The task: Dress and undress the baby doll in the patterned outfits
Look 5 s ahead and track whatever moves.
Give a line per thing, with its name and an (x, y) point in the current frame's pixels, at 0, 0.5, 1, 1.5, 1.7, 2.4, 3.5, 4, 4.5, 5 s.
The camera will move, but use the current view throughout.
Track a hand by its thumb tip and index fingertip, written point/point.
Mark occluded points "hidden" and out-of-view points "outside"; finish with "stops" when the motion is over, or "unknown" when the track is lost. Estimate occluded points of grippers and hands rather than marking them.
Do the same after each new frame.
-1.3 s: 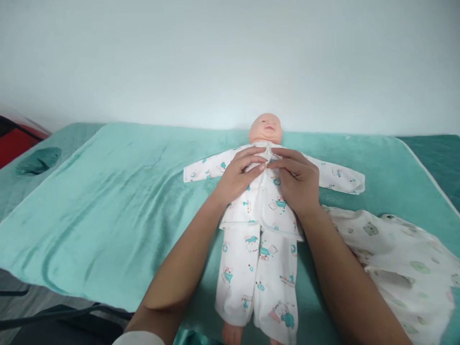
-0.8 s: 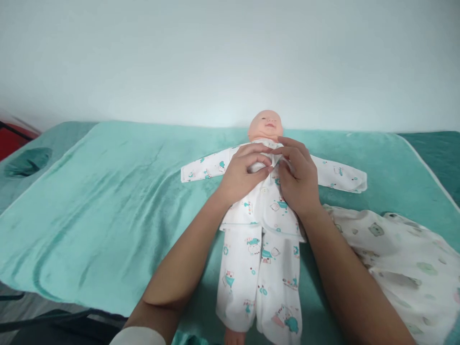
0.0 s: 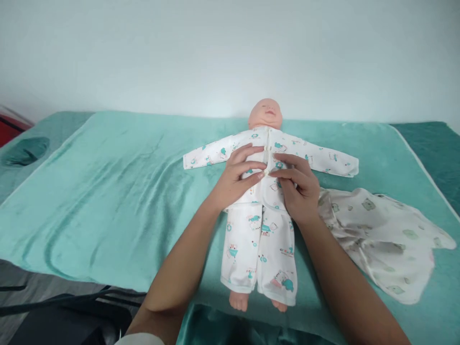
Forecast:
right hand: (284, 176)/(271, 178) (281, 179)/(266, 176) (281, 178)/(265, 177) (282, 177)/(266, 175) (279, 180)/(265, 176) (282, 179)/(266, 177) (283, 177)/(266, 173) (278, 179)/(262, 176) (274, 181)/(259, 179) (275, 182)/(258, 178)

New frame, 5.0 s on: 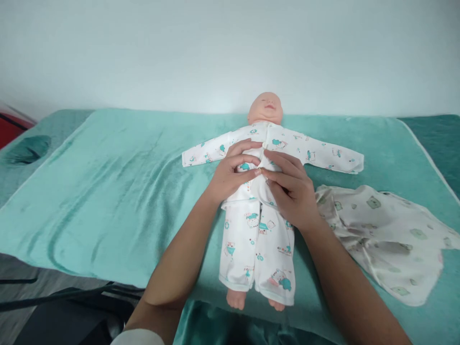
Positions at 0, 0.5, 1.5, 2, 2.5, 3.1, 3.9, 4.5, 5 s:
white baby shirt with teal print: (262, 164) (262, 163) (262, 164) (264, 162) (267, 161) (261, 149) (224, 158) (227, 181) (222, 175)
left hand: (263, 171)/(262, 169) (261, 168)/(261, 169) (259, 171)/(261, 172) (265, 179)/(276, 170) (265, 177)/(275, 171) (252, 166)/(249, 166) (207, 153)/(203, 144) (230, 138)/(234, 134) (220, 141)/(234, 129)
right hand: (274, 179)/(256, 175) (280, 178)/(264, 177) (272, 175)/(262, 176) (265, 175)/(275, 173) (280, 166)/(283, 171) (295, 165)/(302, 145) (296, 160)/(296, 147) (293, 135)/(289, 134) (304, 133)/(295, 114)

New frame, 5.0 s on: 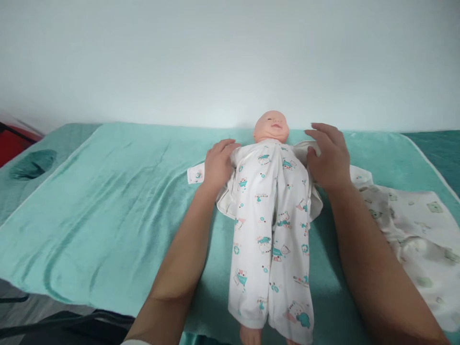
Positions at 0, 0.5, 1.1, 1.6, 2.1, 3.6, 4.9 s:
baby doll: (272, 186) (272, 186) (270, 192) (273, 191) (288, 191) (286, 197) (269, 188)
white baby shirt with teal print: (229, 192) (228, 199) (227, 197) (227, 196) (235, 194) (332, 203) (329, 198)
left hand: (227, 158)/(240, 146) (233, 166)/(242, 147) (223, 163)/(226, 152) (222, 160)/(225, 155) (213, 169)/(219, 163) (261, 165)/(273, 157) (310, 165)/(309, 165)
right hand: (313, 151)/(303, 133) (304, 170)/(299, 154) (240, 160)/(239, 158) (235, 166)/(238, 160) (252, 156)/(259, 153) (321, 165)/(320, 154) (325, 164)/(320, 162)

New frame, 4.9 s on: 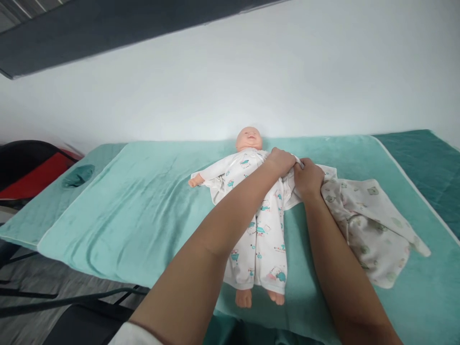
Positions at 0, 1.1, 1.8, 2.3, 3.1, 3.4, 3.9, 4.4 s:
baby doll: (253, 186) (242, 188) (235, 187) stops
white baby pants with teal print: (257, 227) (257, 227) (246, 220) (246, 227) (246, 232) (248, 235) (248, 238) (245, 226)
left hand: (285, 166)/(287, 166) (283, 167)/(285, 158) (228, 166)/(228, 161) (237, 174)/(234, 174) (233, 175)/(228, 178) (229, 184)/(222, 192) (226, 202)/(220, 209) (226, 185)/(226, 180)
right hand: (298, 165)/(297, 163) (309, 168)/(307, 150) (260, 169)/(259, 162) (245, 169)/(251, 166) (260, 186)/(273, 195) (258, 198)/(272, 195) (263, 191)/(270, 195) (256, 197)/(265, 183)

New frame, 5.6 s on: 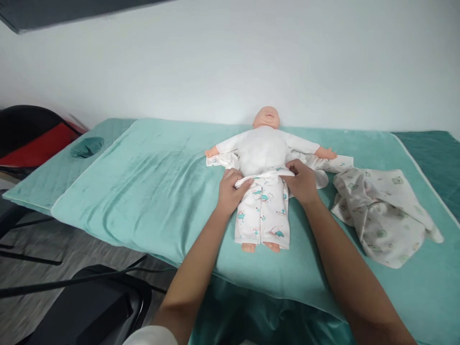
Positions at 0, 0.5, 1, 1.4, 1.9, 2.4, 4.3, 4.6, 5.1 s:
white baby pants with teal print: (262, 208) (263, 212) (261, 213) (263, 220) (261, 227) (265, 230) hidden hidden (218, 206)
left hand: (252, 179)/(243, 187) (251, 185)/(244, 189) (250, 185)/(244, 191) (255, 219)/(244, 221) (247, 213)/(244, 214) (258, 242)/(254, 214) (163, 208)/(138, 197) (212, 191)/(199, 132) (214, 181)/(213, 165)
right hand: (283, 175)/(287, 172) (277, 189)/(286, 194) (270, 204)/(279, 201) (280, 205)/(280, 202) (264, 261)/(271, 225) (267, 244)/(275, 227) unknown

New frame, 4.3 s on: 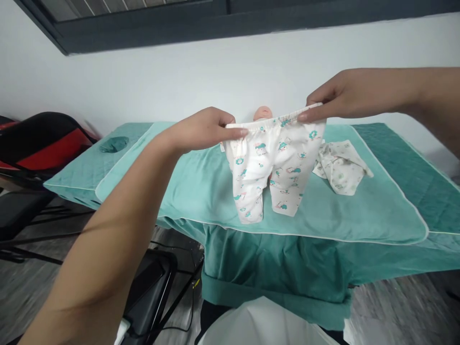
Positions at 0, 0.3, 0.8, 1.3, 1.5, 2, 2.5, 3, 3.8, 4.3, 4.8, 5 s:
baby doll: (263, 115) (263, 115) (261, 139) (266, 141) (245, 129) (197, 137) stops
white baby shirt with teal print: (289, 148) (289, 148) (289, 148) (289, 148) (289, 148) (289, 148) (271, 154) (270, 149) (281, 161) (269, 154) (98, 231) (64, 277)
white baby pants with teal print: (272, 158) (253, 147) (236, 170) (226, 166) (226, 166) (226, 166) (228, 166) (239, 164) (277, 146) (255, 167) (95, 239) (62, 285)
left hand: (240, 126)/(225, 128) (259, 115)/(248, 102) (232, 155)/(230, 145) unknown
right hand: (326, 56)/(317, 98) (260, 81)/(269, 101) (251, 131)/(252, 127) (258, 116)/(268, 117) (242, 110)/(247, 114) (198, 118)/(204, 112) (253, 134)/(262, 135) (255, 133)/(254, 136) (284, 160)/(277, 165) (254, 175)/(243, 178) (274, 183)/(270, 176) (275, 184)/(270, 177)

